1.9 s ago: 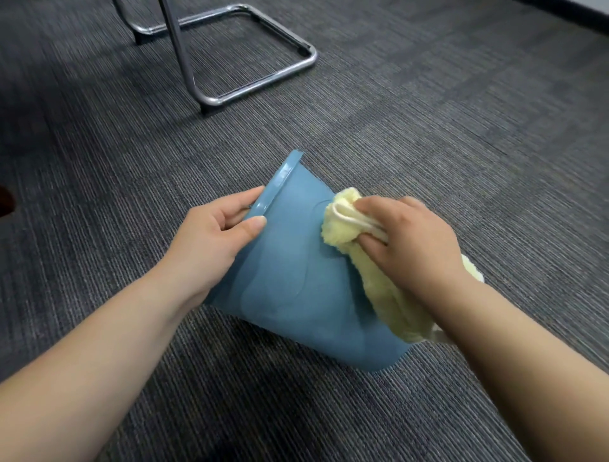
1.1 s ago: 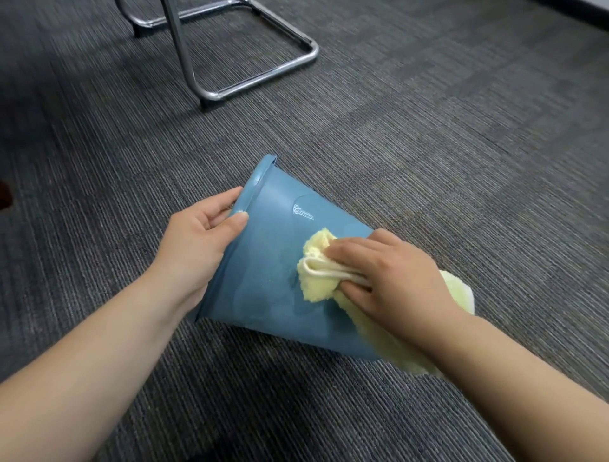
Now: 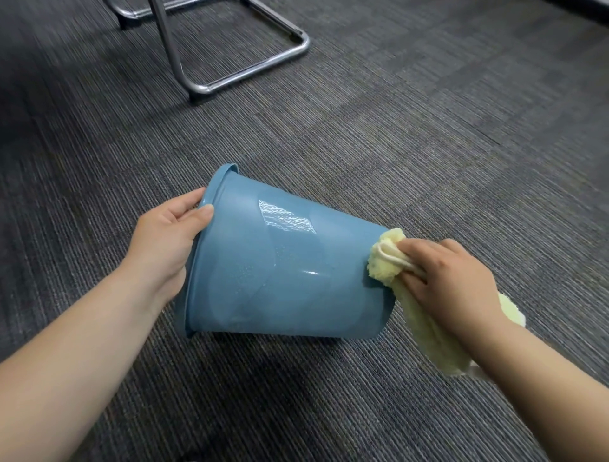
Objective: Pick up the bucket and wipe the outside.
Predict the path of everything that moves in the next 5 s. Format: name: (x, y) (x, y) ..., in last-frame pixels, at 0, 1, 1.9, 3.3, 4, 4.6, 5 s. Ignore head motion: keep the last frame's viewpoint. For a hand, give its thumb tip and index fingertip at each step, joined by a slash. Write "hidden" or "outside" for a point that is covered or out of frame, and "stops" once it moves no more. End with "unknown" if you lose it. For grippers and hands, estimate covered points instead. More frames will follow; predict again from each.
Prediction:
blue plastic bucket: (284, 262) (292, 252) (292, 257) (291, 245) (296, 241) stops
yellow cleaning cloth: (423, 305) (422, 296) (329, 262) (361, 275) (372, 287) (386, 304) (410, 286)
left hand: (212, 204)/(213, 182) (222, 223)/(215, 206) (257, 223)/(253, 171) (240, 216)/(244, 181) (236, 212)/(241, 179) (228, 213)/(226, 173) (229, 210)/(226, 169)
right hand: (396, 271)/(396, 252) (406, 248)/(412, 245) (280, 217)/(270, 194) (326, 237)/(317, 216) (336, 250)/(326, 231) (350, 267)/(336, 246) (385, 240)/(388, 229)

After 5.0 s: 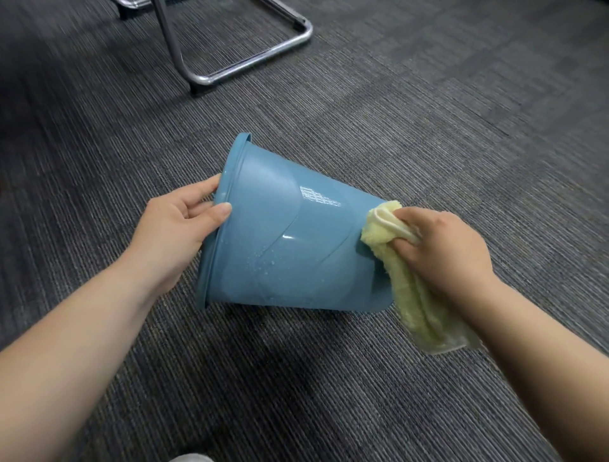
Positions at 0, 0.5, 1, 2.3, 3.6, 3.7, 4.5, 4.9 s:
blue plastic bucket: (297, 236) (293, 238) (299, 232) (301, 232) (287, 231) (293, 229) (281, 206) (280, 208)
yellow cleaning cloth: (414, 281) (431, 282) (426, 280) (414, 259) (389, 236) (363, 227) (311, 285) (311, 274)
left hand: (228, 203)/(224, 160) (219, 205)/(219, 169) (232, 231)/(221, 163) (233, 242)/(229, 171) (228, 219)/(230, 159) (243, 219)/(245, 158) (225, 214)/(220, 157) (223, 214)/(222, 160)
right hand: (388, 234)/(392, 222) (410, 235)/(410, 224) (416, 226)/(422, 218) (392, 208)/(390, 196) (361, 197)/(365, 156) (331, 187)/(337, 143) (270, 256)/(251, 221) (277, 243)/(263, 212)

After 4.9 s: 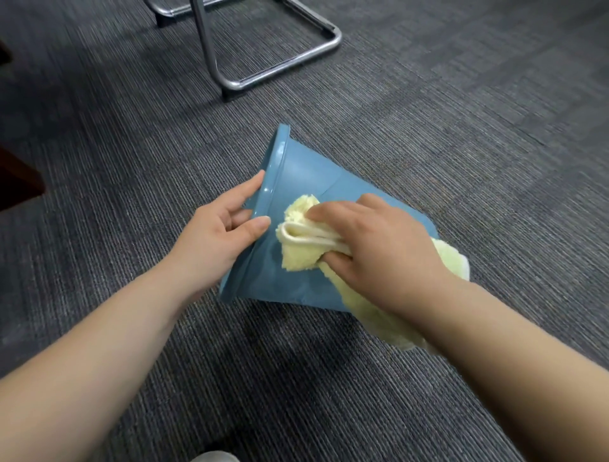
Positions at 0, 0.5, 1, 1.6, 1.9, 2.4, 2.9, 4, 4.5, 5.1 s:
blue plastic bucket: (324, 214) (327, 220) (327, 224) (319, 234) (319, 233) (314, 234) (313, 232) (322, 240) (332, 247) (321, 244)
yellow cleaning cloth: (354, 281) (359, 297) (365, 303) (397, 292) (414, 293) (437, 293) (439, 289) (470, 287) (440, 260) (452, 289)
left hand: (267, 218)/(271, 166) (259, 218)/(257, 166) (256, 213)/(259, 168) (247, 212)/(242, 164) (248, 208)/(244, 162) (242, 206)/(238, 161) (233, 195)/(227, 200) (248, 210)/(251, 176) (262, 226)/(268, 185) (248, 215)/(253, 180)
right hand: (321, 249)/(308, 217) (324, 268)/(311, 235) (336, 291)/(327, 254) (371, 258)/(365, 223) (388, 258)/(389, 231) (411, 258)/(407, 233) (422, 250)/(421, 228) (453, 242)/(450, 219) (425, 215)/(418, 201) (428, 247)/(419, 230)

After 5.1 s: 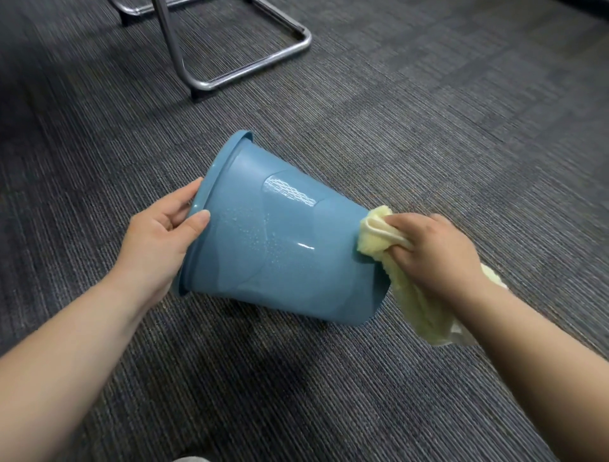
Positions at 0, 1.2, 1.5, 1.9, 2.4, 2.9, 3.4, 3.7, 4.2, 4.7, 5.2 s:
blue plastic bucket: (284, 240) (293, 238) (297, 204) (290, 233) (291, 215) (278, 231) (281, 233) (281, 231) (285, 232) (286, 234) (284, 237)
yellow cleaning cloth: (411, 278) (337, 241) (307, 283) (327, 268) (319, 278) (346, 275) (371, 264) (363, 280) (370, 298) (396, 290) (404, 296)
left hand: (207, 213)/(210, 177) (247, 219)/(260, 165) (241, 223)/(252, 167) (239, 219)/(244, 172) (227, 214)/(233, 173) (222, 209)/(227, 170) (221, 205)/(223, 162) (217, 203)/(215, 160) (211, 202)/(215, 166) (212, 200)/(211, 165) (210, 196)/(206, 165)
right hand: (388, 239)/(380, 223) (306, 199)/(292, 172) (275, 260)/(259, 242) (298, 231)/(287, 209) (287, 255)/(272, 237) (305, 247)/(302, 222) (335, 230)/(339, 212) (324, 251)/(323, 230) (333, 278)/(327, 252) (370, 257)/(377, 226) (380, 264)/(386, 237)

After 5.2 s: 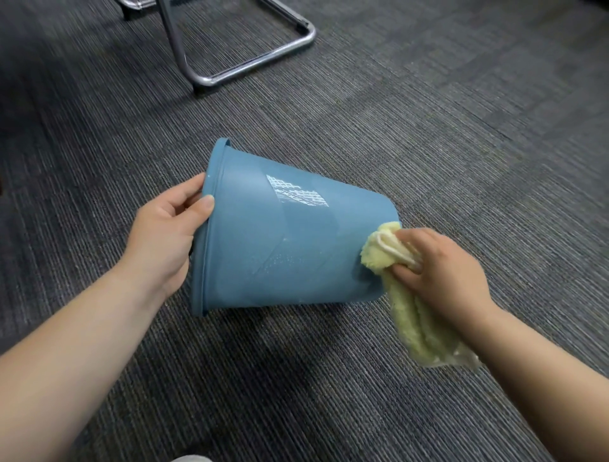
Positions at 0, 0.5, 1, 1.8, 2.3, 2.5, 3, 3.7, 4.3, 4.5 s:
blue plastic bucket: (287, 236) (293, 232) (296, 227) (294, 228) (297, 234) (293, 236) (284, 234) (290, 245) (319, 269) (321, 265)
yellow cleaning cloth: (409, 297) (356, 267) (316, 290) (348, 303) (361, 305) (380, 295) (388, 303) (412, 291) (419, 286) (384, 271)
left hand: (212, 194)/(208, 163) (227, 195)/(222, 163) (235, 203)/(244, 204) (230, 198)/(237, 199) (222, 196)/(229, 201) (219, 196)/(228, 200) (204, 195)/(213, 192) (231, 270)/(238, 221) (253, 237)/(268, 237) (261, 227)/(275, 239)
right hand: (385, 264)/(391, 237) (328, 231)/(336, 193) (273, 266)/(269, 223) (307, 280)/(311, 242) (324, 287)/(330, 251) (348, 263)/(360, 235) (354, 275)/(362, 249) (391, 246)/(400, 227) (386, 233)/(396, 217) (341, 225)/(347, 196)

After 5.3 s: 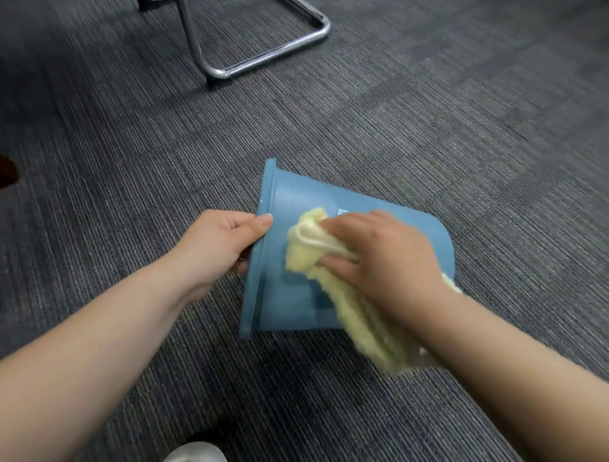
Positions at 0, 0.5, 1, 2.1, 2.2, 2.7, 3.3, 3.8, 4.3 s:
blue plastic bucket: (338, 255) (330, 260) (332, 255) (334, 251) (335, 249) (333, 234) (325, 249) (316, 265) (310, 275)
yellow cleaning cloth: (357, 295) (390, 290) (413, 277) (446, 298) (427, 312) (416, 281) (429, 278) (346, 282) (319, 252)
left hand: (271, 214)/(283, 240) (266, 213)/(277, 235) (266, 203)/(279, 224) (264, 185)/(279, 208) (265, 182)/(281, 206) (264, 255)/(276, 242) (258, 207)/(274, 215) (261, 233)/(274, 238) (264, 246)/(276, 248)
right hand: (309, 259)/(313, 232) (348, 246)/(357, 226) (381, 227)/(394, 218) (414, 245)/(425, 237) (390, 264)/(397, 250) (392, 230)/(403, 221) (399, 222)/(407, 212) (294, 235)/(302, 219) (272, 200)/(280, 183)

